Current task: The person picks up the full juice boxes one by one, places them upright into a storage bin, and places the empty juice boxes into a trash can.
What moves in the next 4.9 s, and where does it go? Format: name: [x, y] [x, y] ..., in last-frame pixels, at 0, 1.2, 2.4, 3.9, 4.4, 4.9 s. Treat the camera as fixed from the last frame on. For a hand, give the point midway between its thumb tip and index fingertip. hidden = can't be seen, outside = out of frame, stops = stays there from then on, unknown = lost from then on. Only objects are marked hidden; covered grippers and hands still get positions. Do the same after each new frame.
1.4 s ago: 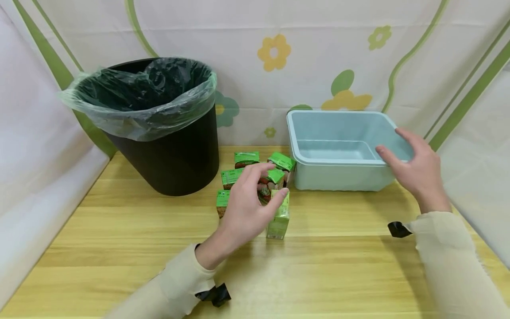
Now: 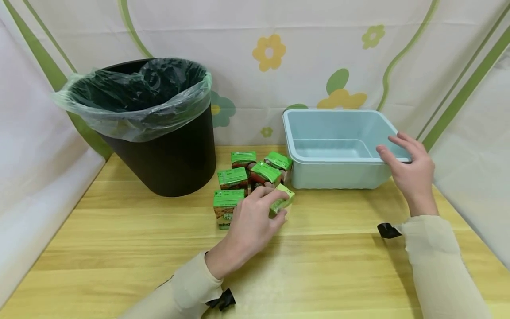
pale yellow-green juice box: [282, 198] [291, 168] [315, 123] [328, 148] [318, 151] [318, 151]
left hand: [288, 207] [288, 157] [311, 107] [327, 142] [324, 143] [313, 125]

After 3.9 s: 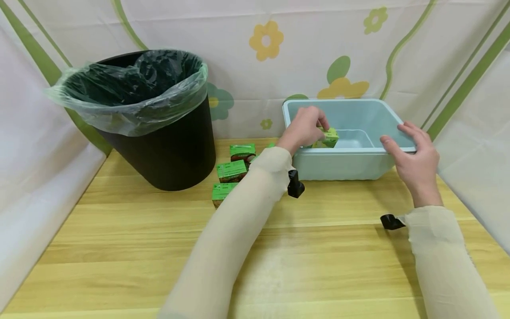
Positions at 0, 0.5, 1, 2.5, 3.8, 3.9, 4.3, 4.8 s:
pale yellow-green juice box: [326, 139] [316, 142] stops
red and green apple juice box: [266, 180] [266, 180] [266, 180] [264, 179] [265, 182] [267, 180] [269, 172] [276, 146]
left hand: [327, 134] [325, 135] [312, 116] [265, 167] [273, 170] [276, 167] [278, 155] [279, 121]

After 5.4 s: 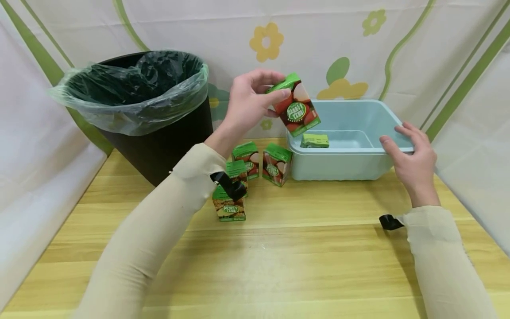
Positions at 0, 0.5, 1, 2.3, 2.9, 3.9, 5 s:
red and green apple juice box: [295, 106] [308, 99] [312, 108] [318, 126] [318, 131] [307, 131] [307, 131]
left hand: [288, 83] [297, 82] [308, 94] [318, 122] [316, 123] [304, 112] [276, 141]

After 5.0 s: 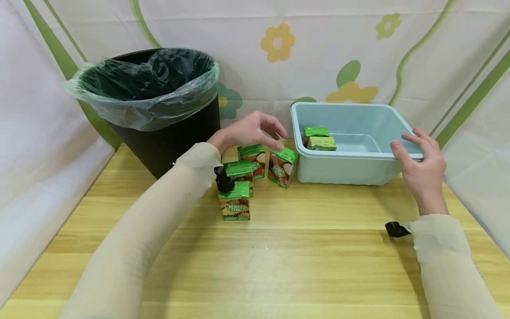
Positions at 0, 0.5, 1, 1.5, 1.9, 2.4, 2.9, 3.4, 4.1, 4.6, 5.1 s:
red and green apple juice box: [282, 167] [282, 167] [282, 165] [282, 166] [280, 162] [282, 157] [285, 133] [294, 113] [339, 105] [350, 117] [353, 128]
left hand: [285, 142] [282, 150] [282, 153] [281, 155] [281, 154] [283, 147] [287, 115] [294, 94] [339, 88] [352, 102] [357, 114]

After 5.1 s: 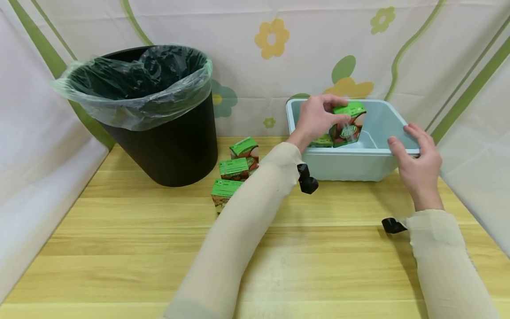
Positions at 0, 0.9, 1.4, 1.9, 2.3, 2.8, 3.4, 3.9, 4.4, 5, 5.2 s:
red and green apple juice box: [348, 124] [349, 140] [343, 141] stops
left hand: [353, 110] [347, 136] [349, 129] [350, 111] [347, 98] [289, 79] [151, 82] [99, 99] [96, 90] [99, 95] [100, 96]
right hand: [404, 131] [403, 132] [404, 132] [404, 132] [403, 133] [405, 132] [404, 133] [403, 132] [387, 119] [274, 163] [251, 177]

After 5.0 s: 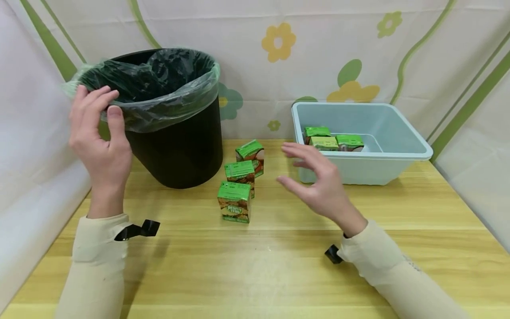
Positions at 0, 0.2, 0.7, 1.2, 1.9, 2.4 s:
green pineapple juice box: [234, 202] [234, 202] [233, 203] [232, 204] [232, 169] [226, 119]
right hand: [281, 165] [258, 179] [235, 194] [232, 196] [239, 154] [253, 98]

